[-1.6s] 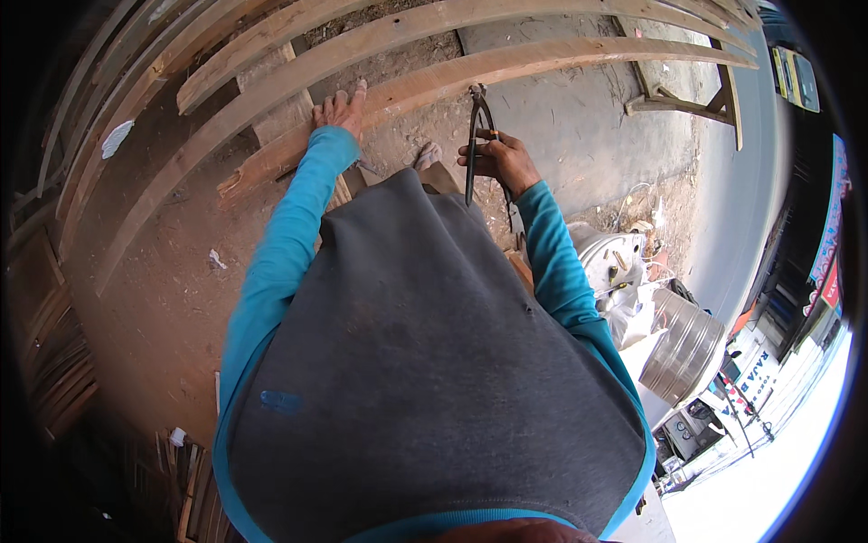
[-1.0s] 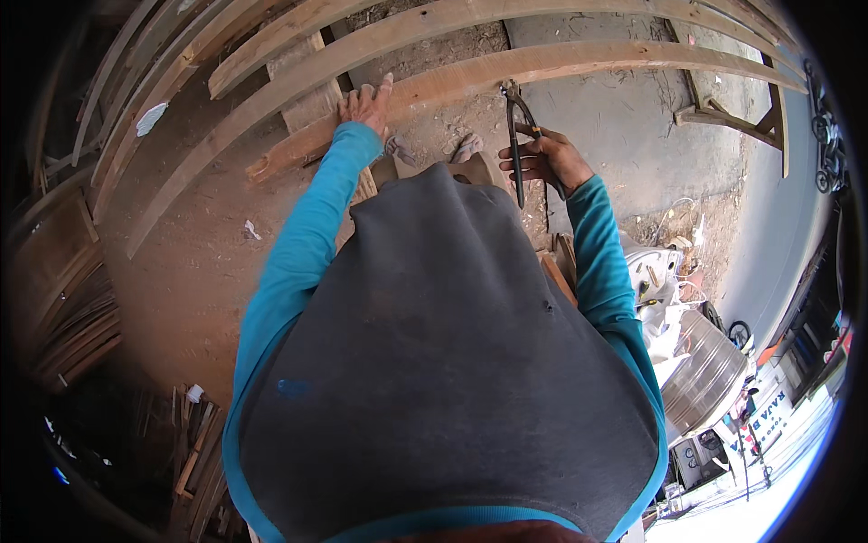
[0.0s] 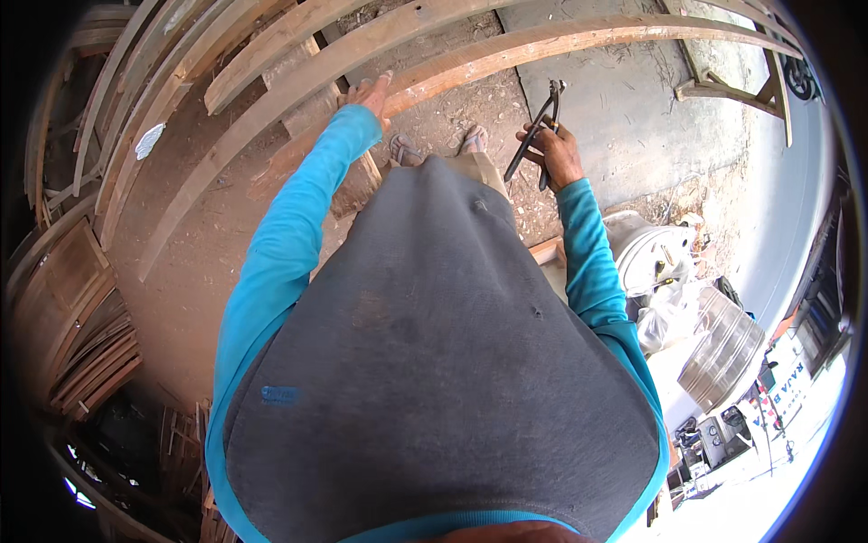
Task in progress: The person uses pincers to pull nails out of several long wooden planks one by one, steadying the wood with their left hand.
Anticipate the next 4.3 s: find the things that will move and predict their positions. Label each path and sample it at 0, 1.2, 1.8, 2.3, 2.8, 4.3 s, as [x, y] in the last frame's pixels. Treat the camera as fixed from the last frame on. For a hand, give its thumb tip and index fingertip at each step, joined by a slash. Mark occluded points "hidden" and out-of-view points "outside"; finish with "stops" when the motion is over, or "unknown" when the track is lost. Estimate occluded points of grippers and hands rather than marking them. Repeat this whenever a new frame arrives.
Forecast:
black metal pincers: [541, 128] [454, 116] [486, 127] [507, 125] [436, 126] [500, 133]
long reddish paint-flecked wooden plank: [532, 45] [524, 45] [508, 50] [514, 55] [510, 52] [501, 59]
right hand: [540, 131]/[535, 122] [439, 120]/[447, 116] [498, 147]/[484, 126] [514, 126]/[495, 124] [430, 116]/[422, 124] [489, 137]/[494, 143]

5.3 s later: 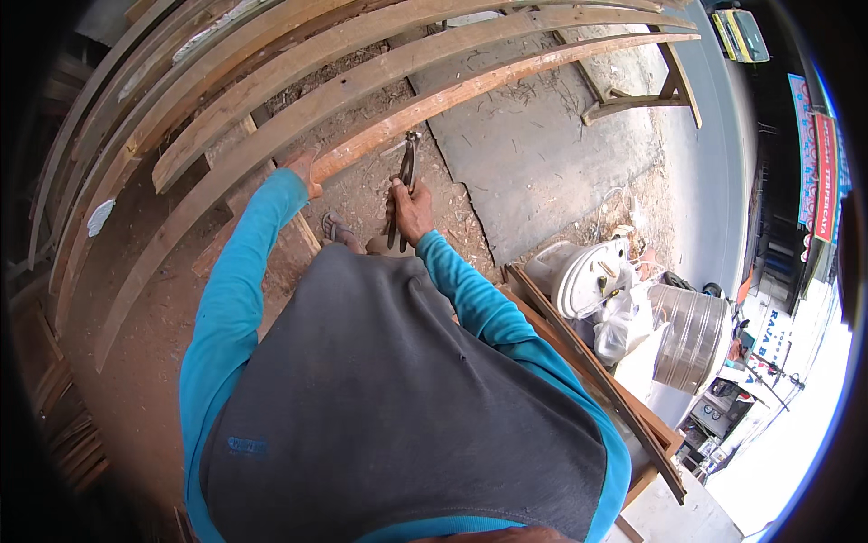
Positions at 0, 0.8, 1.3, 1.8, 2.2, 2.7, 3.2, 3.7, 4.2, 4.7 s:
black metal pincers: [404, 182] [373, 196] [370, 197] [358, 206] [340, 217] [427, 197] [394, 194] [375, 201] [432, 196] [378, 208]
long reddish paint-flecked wooden plank: [445, 99] [417, 98] [411, 116] [408, 123] [478, 107] [419, 115] [405, 125] [390, 130] [404, 123] [413, 123]
left hand: [315, 192]/[312, 146] [222, 243]/[212, 216] [229, 252]/[221, 223] [230, 256]/[220, 224] [243, 256]/[238, 231] [235, 251]/[226, 217] [231, 250]/[227, 221] [237, 253]/[227, 221] [229, 249]/[227, 220] [236, 257]/[224, 222]
right hand: [395, 183]/[392, 186] [393, 215]/[374, 200] [386, 208]/[367, 203] [353, 208]/[345, 217] [337, 233]/[341, 223] [439, 210]/[430, 195] [407, 205]/[394, 200] [371, 200]/[367, 216] [433, 204]/[425, 198] [395, 219]/[375, 212]

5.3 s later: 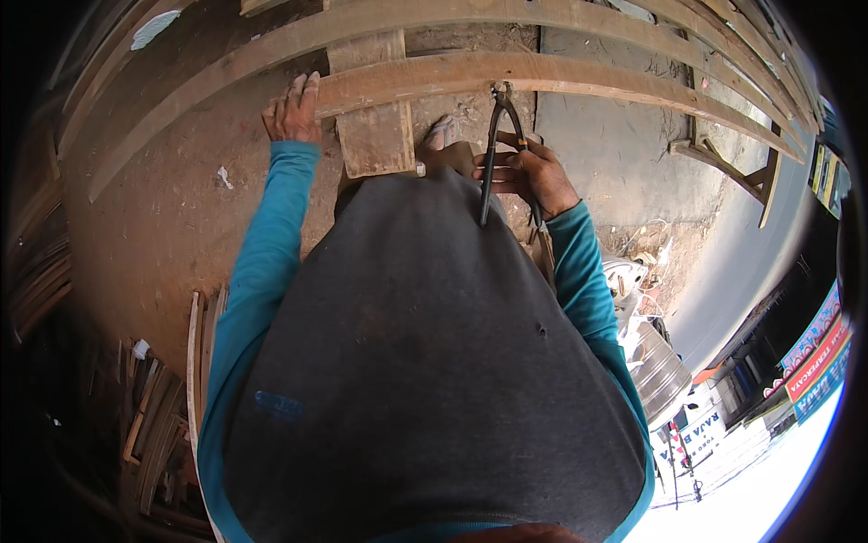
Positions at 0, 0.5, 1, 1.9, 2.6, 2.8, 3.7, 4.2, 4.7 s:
black metal pincers: [502, 138] [476, 139] [454, 99] [437, 145] [445, 150] [425, 151] [432, 148] stops
long reddish paint-flecked wooden plank: [556, 73] [538, 75] [577, 64] [545, 71] [530, 73] [524, 73] [538, 67] [527, 71] [523, 72]
right hand: [516, 156]/[495, 138] [471, 130]/[461, 141] [441, 107]/[450, 110] [447, 169]/[434, 149] [446, 159]/[425, 143] [419, 152]/[405, 152] [443, 164]/[432, 141] [452, 156]/[431, 143] [433, 144]/[413, 141]

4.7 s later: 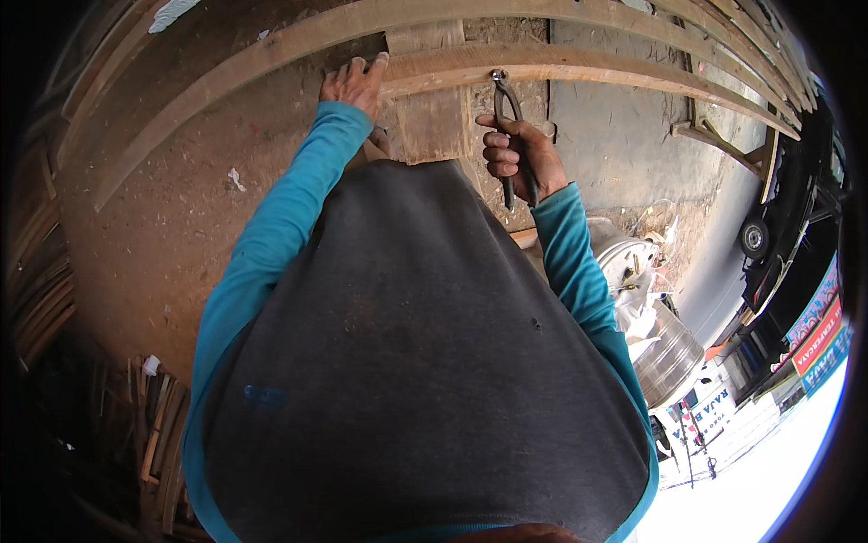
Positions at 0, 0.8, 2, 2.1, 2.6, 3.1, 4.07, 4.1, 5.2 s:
black metal pincers: [510, 128] [507, 131] [478, 121] [462, 109] [559, 133] [477, 134] [515, 101] [515, 99] [456, 141]
left hand: [364, 95]/[383, 57] [366, 95]/[383, 53] [366, 94]/[384, 55] [366, 85]/[383, 47] [369, 85]/[387, 50] [381, 84]/[398, 50] [358, 97]/[384, 52] [358, 95]/[384, 50] [381, 84]/[397, 51]
right hand: [507, 128]/[486, 125] [517, 153]/[501, 129] [467, 119]/[461, 127] [449, 104]/[447, 118] [564, 144]/[558, 120] [486, 142]/[471, 127] [526, 114]/[526, 104] [527, 112]/[525, 102] [456, 159]/[450, 143]

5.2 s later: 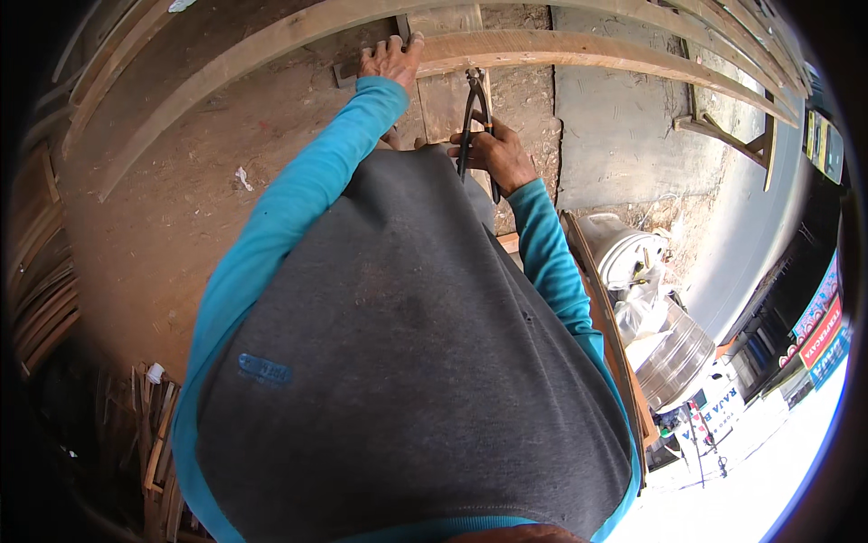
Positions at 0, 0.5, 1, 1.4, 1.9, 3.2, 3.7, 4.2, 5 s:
black metal pincers: [476, 119] [483, 116] [588, 104] [522, 118] [476, 115] [453, 123] [457, 123] [484, 89] [562, 97]
long reddish paint-flecked wooden plank: [576, 49] [568, 49] [582, 50] [591, 51] [578, 52] [562, 48] [558, 48] [581, 49] [569, 54]
left hand: [399, 68]/[415, 37] [404, 81]/[416, 39] [382, 79]/[397, 42] [384, 81]/[401, 42] [397, 70]/[414, 40] [403, 64]/[405, 45] [404, 71]/[408, 49] [389, 78]/[398, 47] [393, 95]/[389, 73]
right hand: [478, 135]/[469, 123] [476, 126]/[469, 125] [589, 121]/[581, 118] [537, 144]/[517, 127] [477, 124]/[470, 127] [455, 133]/[448, 124] [456, 126]/[443, 132] [496, 100]/[496, 94] [566, 102]/[570, 96]

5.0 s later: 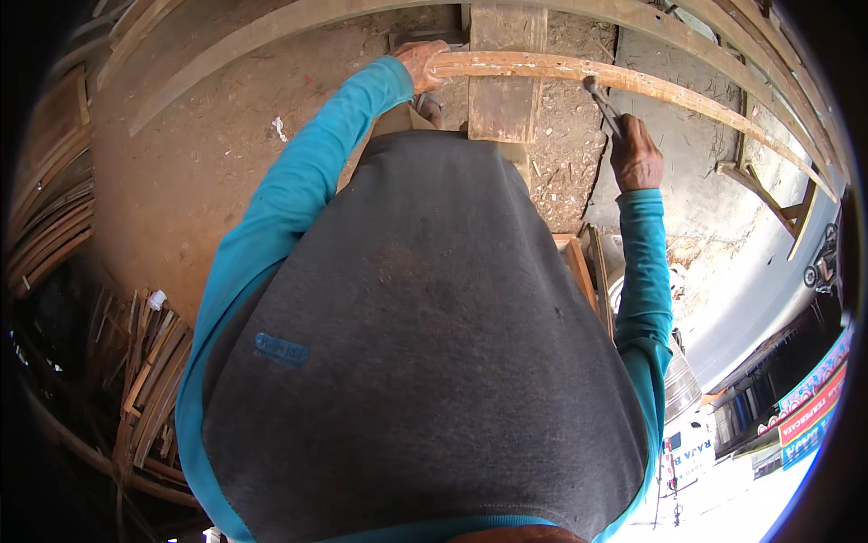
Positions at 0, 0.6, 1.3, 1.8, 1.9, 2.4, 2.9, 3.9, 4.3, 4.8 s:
black metal pincers: [613, 122] [496, 136] [490, 149] [518, 146] [508, 141] [460, 147] [450, 148] [559, 145] [526, 216] [537, 156]
long reddish paint-flecked wooden plank: [629, 80] [609, 87] [583, 83] [594, 84] [596, 83] [592, 85] [585, 85] [626, 83] [642, 84] [655, 82]
left hand: [444, 81]/[444, 58] [440, 91]/[453, 65] [440, 94]/[461, 68] [439, 96]/[455, 64] [442, 102]/[453, 67] [442, 99]/[454, 64] [439, 97]/[460, 66] [430, 78]/[441, 51] [460, 87]/[499, 59] [434, 72]/[447, 42]
right hand: [616, 128]/[621, 123] [502, 162]/[492, 157] [476, 164]/[477, 167] [517, 163]/[512, 144] [509, 160]/[501, 153] [473, 150]/[456, 144] [454, 154]/[436, 150] [564, 159]/[574, 160] [522, 218]/[512, 217] [533, 169]/[522, 154]

